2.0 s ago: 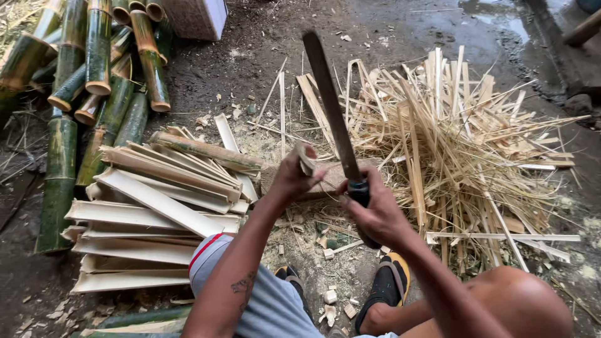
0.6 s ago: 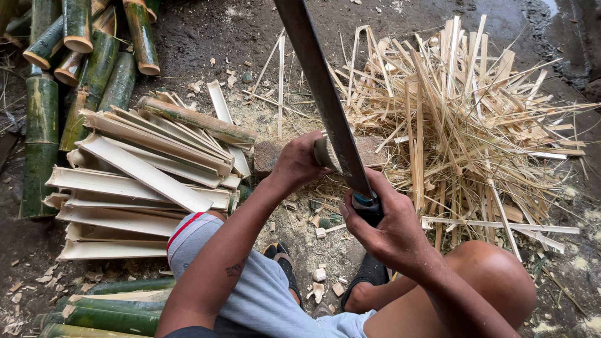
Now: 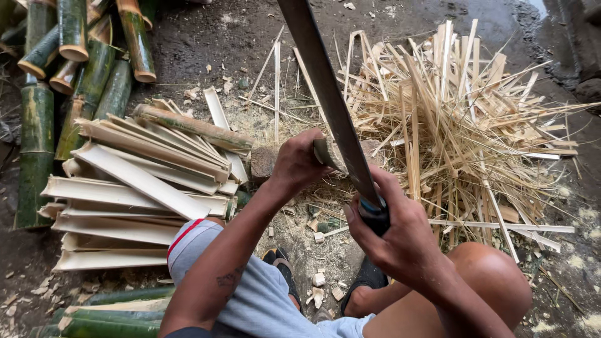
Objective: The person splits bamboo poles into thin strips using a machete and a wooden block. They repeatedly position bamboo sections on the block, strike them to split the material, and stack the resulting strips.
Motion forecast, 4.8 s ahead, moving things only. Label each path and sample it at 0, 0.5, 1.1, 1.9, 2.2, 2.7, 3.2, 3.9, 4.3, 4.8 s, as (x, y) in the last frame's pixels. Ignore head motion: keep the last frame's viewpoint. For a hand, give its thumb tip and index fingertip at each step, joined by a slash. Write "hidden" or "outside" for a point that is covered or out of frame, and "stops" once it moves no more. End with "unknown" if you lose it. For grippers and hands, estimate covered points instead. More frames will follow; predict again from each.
machete with dark handle: (336, 113) (325, 103) (329, 101) (321, 93) (313, 97) (298, 113) (297, 115) (298, 147) (294, 145) (295, 138)
split bamboo section: (326, 153) (327, 145) (334, 149) (333, 145) (312, 134) (312, 122) (315, 115) (281, 65) (256, 113) (262, 93)
left hand: (337, 156)/(319, 149) (334, 154)/(323, 149) (336, 158)/(332, 144) (335, 157)/(324, 145) (309, 143)/(292, 143) (283, 44)/(273, 64) (292, 48)/(284, 67) (295, 70)/(275, 31) (227, 70)/(235, 83) (235, 53)/(244, 65)
right hand: (343, 205)/(355, 159) (352, 205)/(359, 162) (357, 202)/(373, 181) (357, 199)/(375, 180) (345, 173)/(361, 163) (329, 161)/(336, 150) (331, 161)/(334, 156) (302, 173)/(307, 168) (295, 183)/(300, 179) (302, 182)/(307, 175)

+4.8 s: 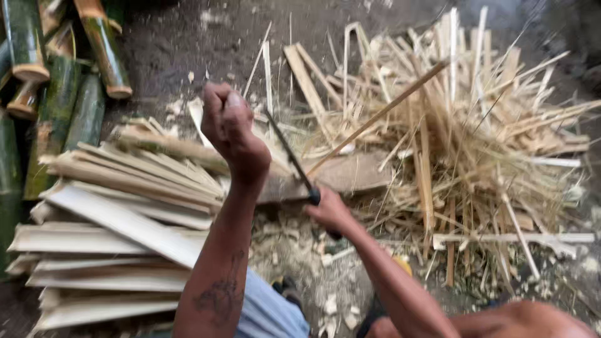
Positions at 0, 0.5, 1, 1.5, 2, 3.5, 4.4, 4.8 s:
machete with dark handle: (296, 164) (279, 129) (333, 172) (278, 215) (279, 203) (314, 186) (298, 179) (310, 179)
split bamboo section: (263, 141) (282, 146) (256, 168) (276, 202) (269, 184) (244, 162) (249, 166) (242, 165)
left hand: (230, 101)/(240, 113) (248, 87)/(255, 99) (214, 145)/(215, 141) (243, 199)/(227, 192) (231, 179)/(213, 176) (180, 135)/(192, 134) (179, 148)/(188, 169) (175, 144)/(182, 166)
right hand: (308, 211)/(312, 203) (319, 214)/(322, 208) (341, 225)/(344, 220) (304, 268)/(308, 256) (306, 256)/(310, 247) (331, 234)/(334, 226) (308, 220)/(310, 217) (317, 221)/(321, 210)

